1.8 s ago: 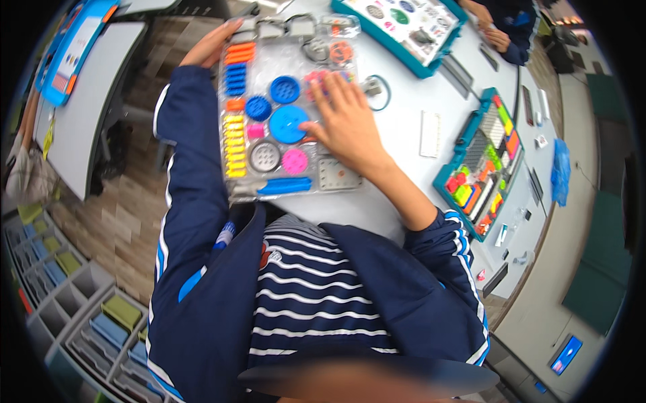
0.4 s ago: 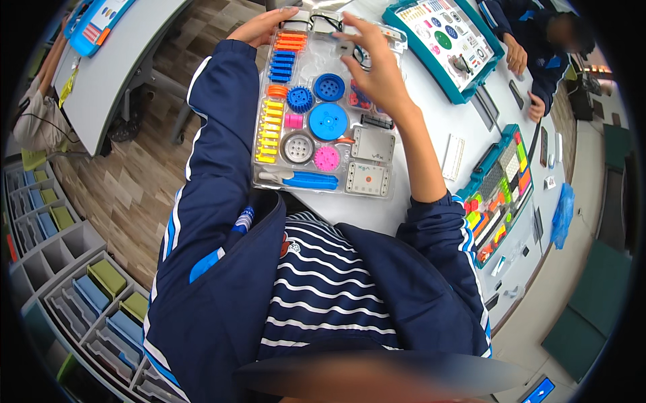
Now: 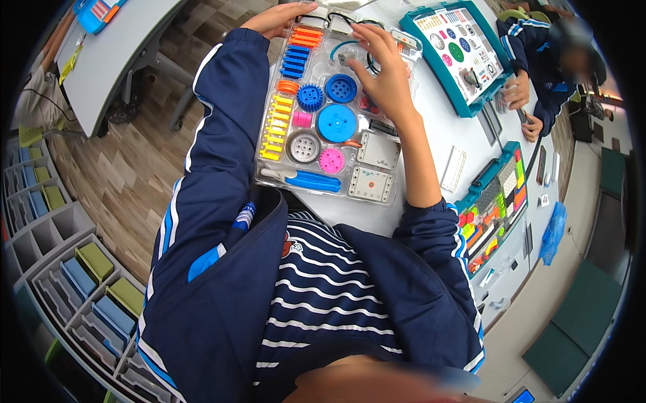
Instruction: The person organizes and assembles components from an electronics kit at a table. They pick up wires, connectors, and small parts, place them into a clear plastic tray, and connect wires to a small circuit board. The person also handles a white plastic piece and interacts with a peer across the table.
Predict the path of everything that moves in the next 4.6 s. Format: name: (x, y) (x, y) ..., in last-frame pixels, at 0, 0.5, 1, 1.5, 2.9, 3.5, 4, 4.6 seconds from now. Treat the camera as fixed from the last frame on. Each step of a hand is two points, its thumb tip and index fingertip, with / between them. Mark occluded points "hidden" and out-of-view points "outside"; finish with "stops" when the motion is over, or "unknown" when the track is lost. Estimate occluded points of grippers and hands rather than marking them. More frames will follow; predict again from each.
teal cable with gray connector: (346, 56) (348, 55) (350, 70) (351, 53) (355, 47) (358, 60) (349, 57) (348, 58)
left hand: (312, 7)/(320, 9) (333, 20)/(335, 9) (342, 58)/(344, 56) (342, 43)/(346, 41) (336, 25)/(346, 18) (354, 50)/(362, 49) (355, 55)/(358, 46) (352, 65)/(352, 57)
right hand: (351, 62)/(355, 29) (364, 63)/(366, 46) (373, 67)/(368, 55) (364, 60)/(364, 44) (367, 50)/(371, 53) (374, 54)/(373, 50) (366, 43)/(368, 37) (356, 36)/(351, 30)

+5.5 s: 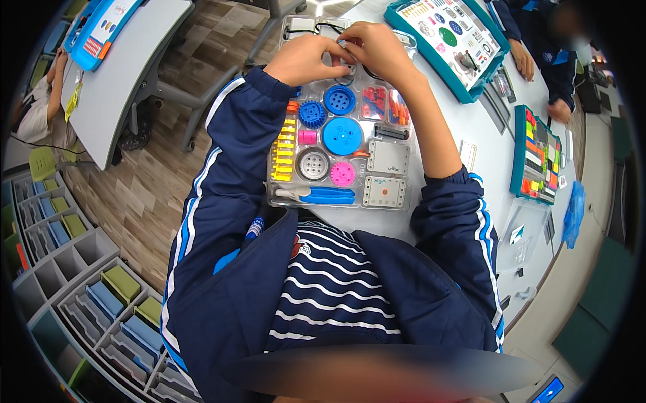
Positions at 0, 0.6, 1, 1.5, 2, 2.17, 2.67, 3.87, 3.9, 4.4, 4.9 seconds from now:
left hand: (345, 74)/(347, 62) (344, 82)/(349, 68) (342, 78)/(341, 65) (342, 73)/(333, 58) (332, 66)/(319, 53) (333, 66)/(322, 54) (339, 71)/(334, 57) (335, 75)/(342, 63) (337, 76)/(343, 64) (328, 64)/(329, 46) (325, 58)/(324, 52)
right hand: (348, 44)/(344, 37) (350, 46)/(342, 37) (349, 43)/(342, 34) (345, 42)/(341, 32) (342, 42)/(340, 35) (342, 40)/(341, 34) (344, 34)/(336, 28) (345, 45)/(344, 39) (345, 46)/(344, 40) (340, 54)/(335, 44) (342, 69)/(344, 61)

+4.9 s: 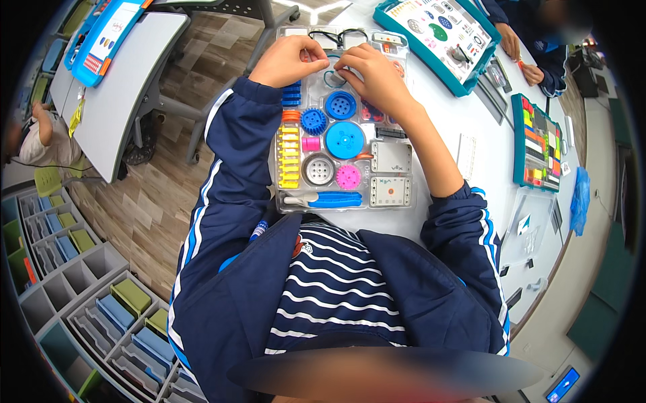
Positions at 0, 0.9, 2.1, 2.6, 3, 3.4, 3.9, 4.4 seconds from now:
dark gray building plate: hidden hidden (500, 73) (500, 73) (500, 73) (500, 73) (497, 71) (528, 91)
left hand: (322, 65)/(321, 59) (332, 75)/(329, 65) (348, 74)/(336, 57) (341, 71)/(333, 62) (337, 57)/(336, 51) (328, 46)/(331, 46) stops
right hand: (340, 75)/(341, 66) (336, 81)/(336, 69) (454, 160)/(471, 151) (456, 159)/(471, 150) (458, 156)/(473, 148) (500, 101)/(507, 92) (495, 88)/(503, 78) (526, 98)/(539, 95)

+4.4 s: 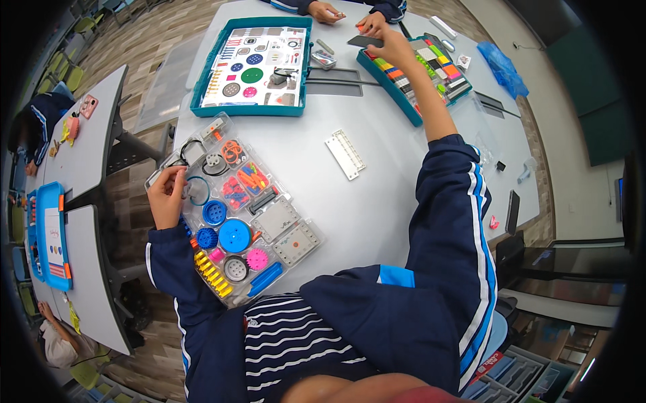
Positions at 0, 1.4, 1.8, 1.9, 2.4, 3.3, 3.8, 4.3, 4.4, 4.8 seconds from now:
teal cable with gray connector: (196, 189) (194, 191) (194, 191) (194, 191) (192, 192) (180, 193) stops
dark gray building plate: (363, 41) (396, 52) stops
small gray beam: (325, 46) (325, 46) (325, 46) (325, 46) (324, 40) (456, 88) (448, 79) (437, 77) (434, 76) (421, 79)
left hand: (182, 172)/(183, 168) (179, 174)/(181, 171) (179, 173)/(181, 170) (180, 174)/(181, 170) (179, 175)/(180, 172) (167, 177)/(168, 176) stops
right hand: (368, 48)/(377, 33) (399, 43)/(396, 37) (383, 47)/(393, 40) (373, 42)/(381, 37) (330, 43)/(329, 41) (462, 79)/(462, 79) (452, 77)/(454, 77) (445, 75)/(447, 74) (443, 73)/(445, 72) (428, 70)/(429, 70)

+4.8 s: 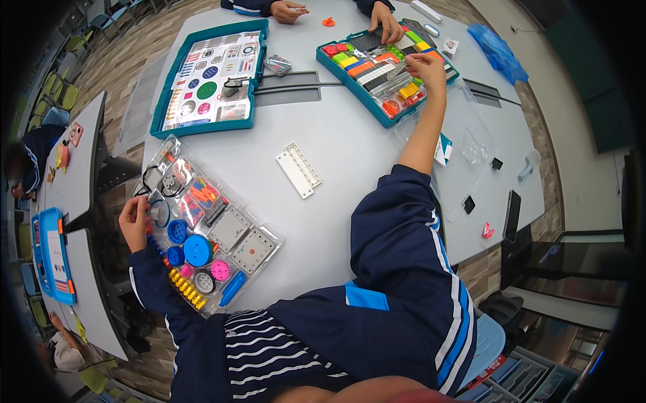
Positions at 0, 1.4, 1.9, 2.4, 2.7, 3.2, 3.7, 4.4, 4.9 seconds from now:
small gray beam: (399, 69) (374, 60) (375, 55) hidden hidden hidden hidden hidden hidden
left hand: (142, 199)/(144, 197) (143, 199)/(146, 197) (145, 196)/(148, 195) (149, 196)/(152, 195) (152, 192)/(152, 190) (140, 190)/(143, 187) (146, 192)/(147, 184) (165, 210)/(154, 194) (164, 210)/(149, 189)
right hand: (405, 57)/(407, 56) (389, 57)/(388, 54) (381, 56)/(385, 49) (373, 57)/(377, 53) (365, 49)/(373, 46) (206, 219)/(190, 199) (184, 234)/(171, 208) (183, 233)/(173, 216) (180, 237)/(170, 214)

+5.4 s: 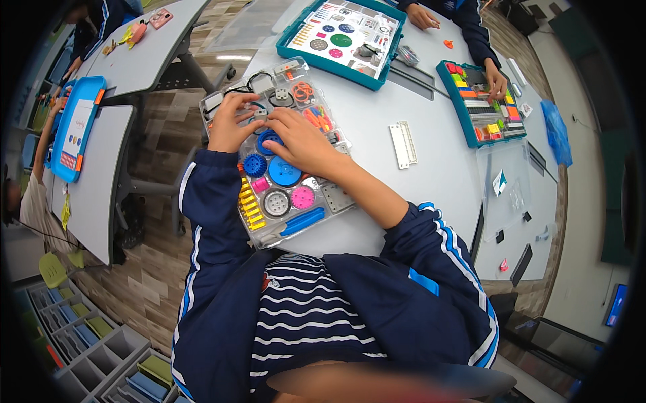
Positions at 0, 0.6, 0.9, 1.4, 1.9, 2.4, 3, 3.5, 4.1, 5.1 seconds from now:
teal cable with gray connector: (253, 114) (252, 118) (250, 119) (249, 122) (246, 125) (241, 127) (238, 125) (239, 118) (245, 116) (249, 114)
small orange plastic piece: (448, 43) (448, 43) (448, 43) (448, 43) (448, 43) (449, 31) (457, 40) (467, 52) (488, 128) hidden
left hand: (262, 124)/(259, 98) (257, 127)/(258, 103) (255, 127)/(253, 102) (254, 129)/(252, 108) (252, 130)/(250, 111) (248, 133)/(246, 113) (245, 129)/(243, 112) (246, 123)/(244, 106) (254, 119)/(252, 103) (259, 120)/(258, 103)
right hand: (266, 146)/(269, 124) (395, 52)/(398, 50) (441, 43)/(450, 42) (431, 45)/(437, 43) (429, 35)/(440, 28) (430, 30)/(441, 30) (436, 36)/(437, 36) (455, 48)/(456, 39) (484, 127)/(487, 120) (474, 91)/(472, 85)

